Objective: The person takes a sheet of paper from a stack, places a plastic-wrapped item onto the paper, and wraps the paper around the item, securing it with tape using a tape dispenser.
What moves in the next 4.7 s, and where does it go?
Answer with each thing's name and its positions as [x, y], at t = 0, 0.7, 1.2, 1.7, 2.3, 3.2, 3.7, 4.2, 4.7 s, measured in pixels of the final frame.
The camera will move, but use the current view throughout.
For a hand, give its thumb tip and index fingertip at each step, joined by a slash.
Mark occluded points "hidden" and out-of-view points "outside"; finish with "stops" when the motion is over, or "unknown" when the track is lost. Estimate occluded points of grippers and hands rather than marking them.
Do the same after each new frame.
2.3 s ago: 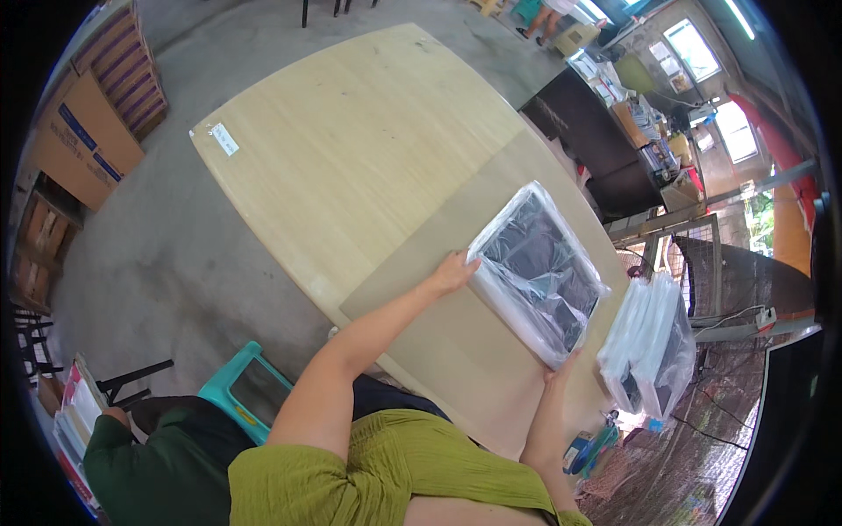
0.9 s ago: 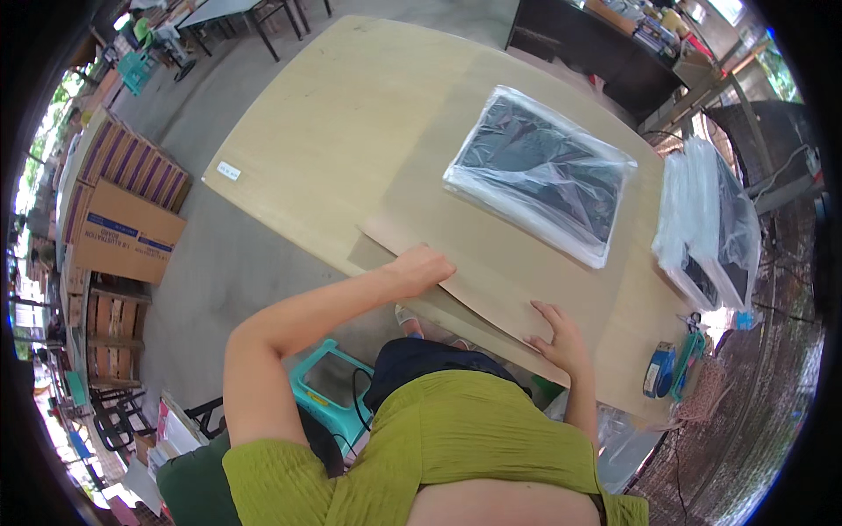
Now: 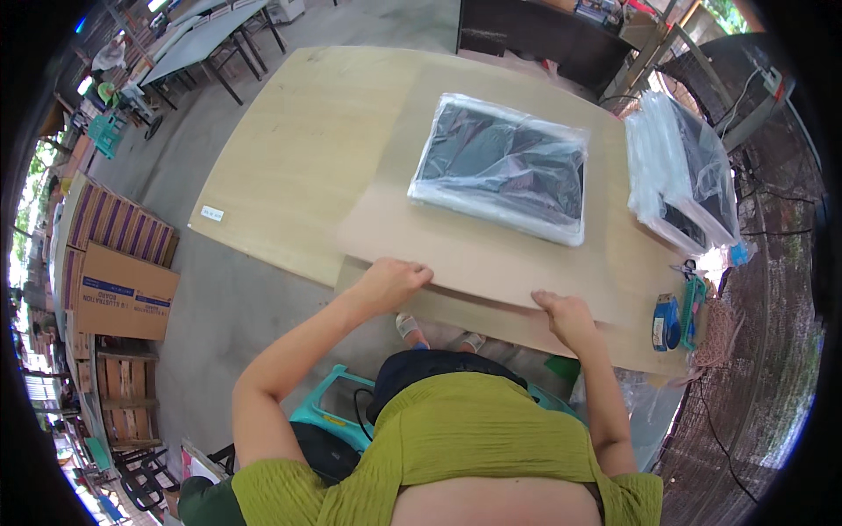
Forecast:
brown wrapping paper sheet: [487, 243] [499, 212] [486, 212] [497, 201] [497, 204] [486, 207] [483, 207] [498, 184] [492, 188]
left hand: [410, 283]/[423, 278] [477, 279]/[512, 243] [435, 334]/[459, 309] [505, 230]/[507, 200] [503, 235]/[505, 203] [504, 235]/[505, 205] [502, 235]/[503, 205] [504, 233]/[505, 201] [505, 229]/[483, 199]
right hand: [550, 310]/[536, 298] [576, 202]/[576, 194] [547, 206]/[552, 200] [549, 206]/[552, 201] [573, 210]/[572, 189] [529, 132]/[535, 118] [530, 127]/[540, 116] [550, 157]/[547, 152] [513, 213]/[510, 191]

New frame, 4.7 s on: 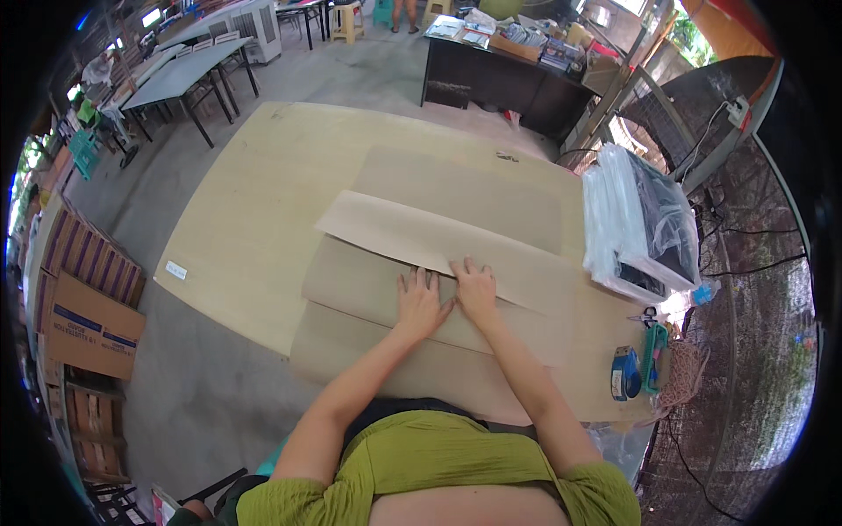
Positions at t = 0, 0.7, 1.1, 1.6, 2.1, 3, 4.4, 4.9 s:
brown wrapping paper sheet: [442, 260] [443, 272] [443, 269] [425, 270] [424, 272] [422, 273] [444, 271] [434, 278]
left hand: [454, 303]/[433, 273] [464, 302]/[432, 267] [465, 298]/[438, 265] [442, 292]/[431, 267] [404, 252]/[393, 230] [452, 325]/[426, 290] [465, 309]/[441, 271] [424, 281]/[406, 257]
right hand: [462, 286]/[459, 264] [459, 269]/[454, 264] [457, 273]/[454, 270] [453, 284]/[448, 274] [459, 292]/[451, 273] [455, 280]/[452, 268] [462, 272]/[460, 270] [457, 291]/[452, 281]

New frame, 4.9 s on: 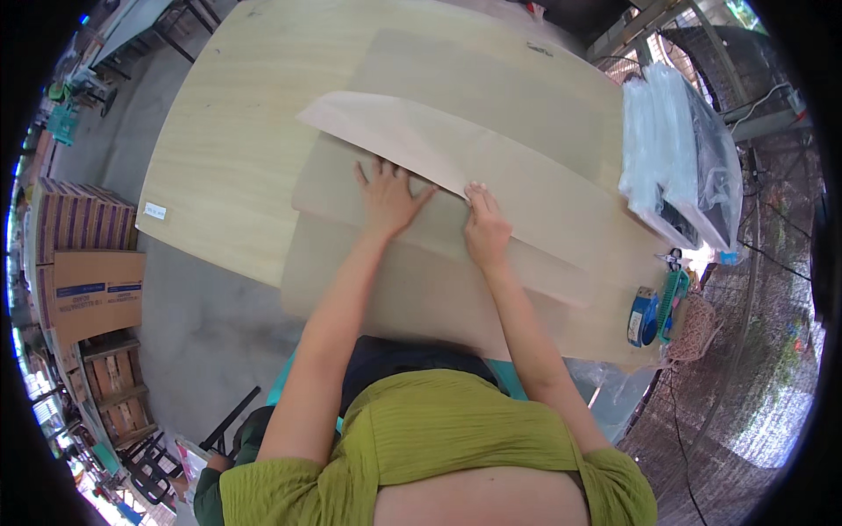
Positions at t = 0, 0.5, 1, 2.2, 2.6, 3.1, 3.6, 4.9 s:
brown wrapping paper sheet: [445, 187] [462, 188] [457, 193] [431, 190] [427, 186] [450, 193] [457, 199] [447, 192]
left hand: [433, 190]/[410, 159] [393, 206]/[372, 171] [483, 239]/[444, 192] [410, 215]/[421, 176] [423, 217]/[429, 177] [406, 218]/[422, 177] [385, 225]/[408, 175] [383, 227]/[410, 179]
right hand: [473, 204]/[467, 191] [469, 200]/[467, 191] [480, 171]/[483, 175] [448, 252]/[466, 194] [413, 247]/[429, 176] [500, 276]/[530, 225] [621, 309]/[650, 292] [457, 158]/[479, 131]

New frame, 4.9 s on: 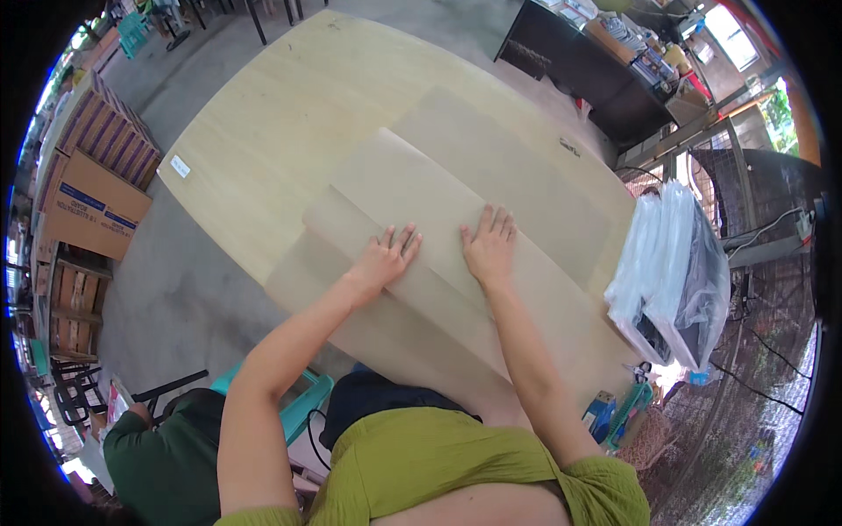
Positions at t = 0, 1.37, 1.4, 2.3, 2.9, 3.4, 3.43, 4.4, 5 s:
brown wrapping paper sheet: [445, 256] [468, 258] [469, 262] [451, 265] [448, 259] [456, 265] [455, 265] [444, 247] [457, 262]
left hand: [378, 268]/[416, 234] [469, 288]/[445, 245] [468, 289]/[446, 247] [384, 290]/[402, 221] [375, 264]/[416, 229] [368, 264]/[415, 230] [368, 265]/[416, 230] [388, 263]/[415, 235] [373, 262]/[409, 234]
right hand: [464, 229]/[491, 211] [469, 247]/[475, 251] [468, 249]/[474, 253] [422, 317]/[456, 269] [403, 283]/[423, 246] [472, 341]/[493, 307] [465, 331]/[482, 299] [494, 240]/[511, 235] [483, 241]/[506, 232]

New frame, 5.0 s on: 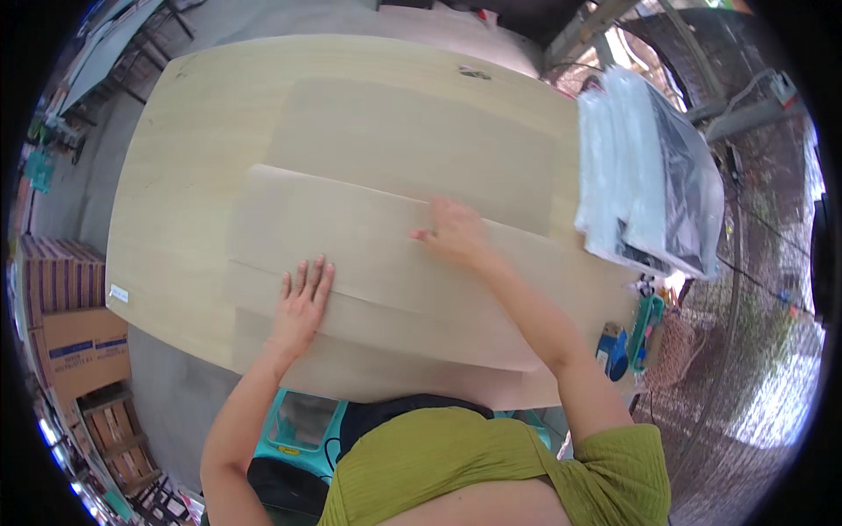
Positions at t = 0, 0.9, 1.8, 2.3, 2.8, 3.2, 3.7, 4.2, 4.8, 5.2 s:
brown wrapping paper sheet: [392, 270] [394, 268] [363, 284] [368, 282] [379, 278] [396, 273] [394, 275] [392, 270] [394, 276] [384, 269]
blue tape dispenser: [612, 350] [621, 343] [315, 285] [322, 296] [427, 330] [514, 354] [538, 376] [425, 318] [326, 286] [452, 324]
left hand: [310, 307]/[328, 265] [319, 316]/[335, 257] [326, 322]/[272, 251] [319, 323]/[296, 253] [319, 321]/[297, 251] [332, 269]/[297, 246] [341, 264]/[302, 245] [330, 264]/[288, 240] [319, 265]/[270, 236] [314, 269]/[268, 243]
right hand: [411, 234]/[437, 208] [608, 354]/[637, 332] [336, 300]/[311, 257] [335, 307]/[324, 274] [446, 344]/[422, 300] [515, 359]/[505, 327] [532, 374]/[522, 355] [441, 320]/[439, 290] [359, 291]/[341, 259] [471, 331]/[469, 304]

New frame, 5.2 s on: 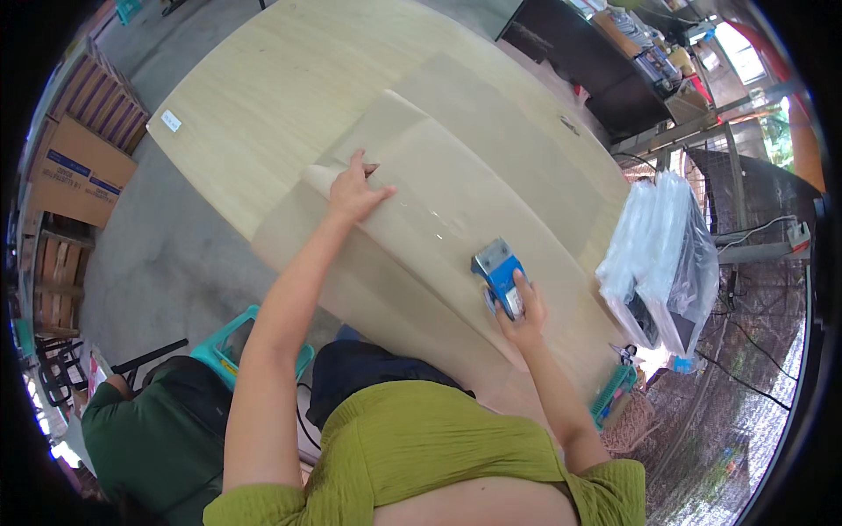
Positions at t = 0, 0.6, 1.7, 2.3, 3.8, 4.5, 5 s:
brown wrapping paper sheet: [447, 221] [453, 229] [458, 225] [494, 219] [495, 219] [487, 213] [496, 214]
blue tape dispenser: [501, 277] [407, 171] [579, 393] stops
left hand: [390, 190]/[360, 149] [389, 185]/[367, 146] [467, 167]/[457, 154] [458, 270]/[448, 228] [496, 308]/[502, 286] [498, 282]/[523, 270] [509, 285]/[532, 271]
right hand: [500, 303]/[518, 270] [412, 204]/[427, 162] [495, 302]/[469, 299] [543, 210]/[553, 208] [487, 291]/[532, 262] [409, 302]/[440, 292] [520, 300]/[503, 293]

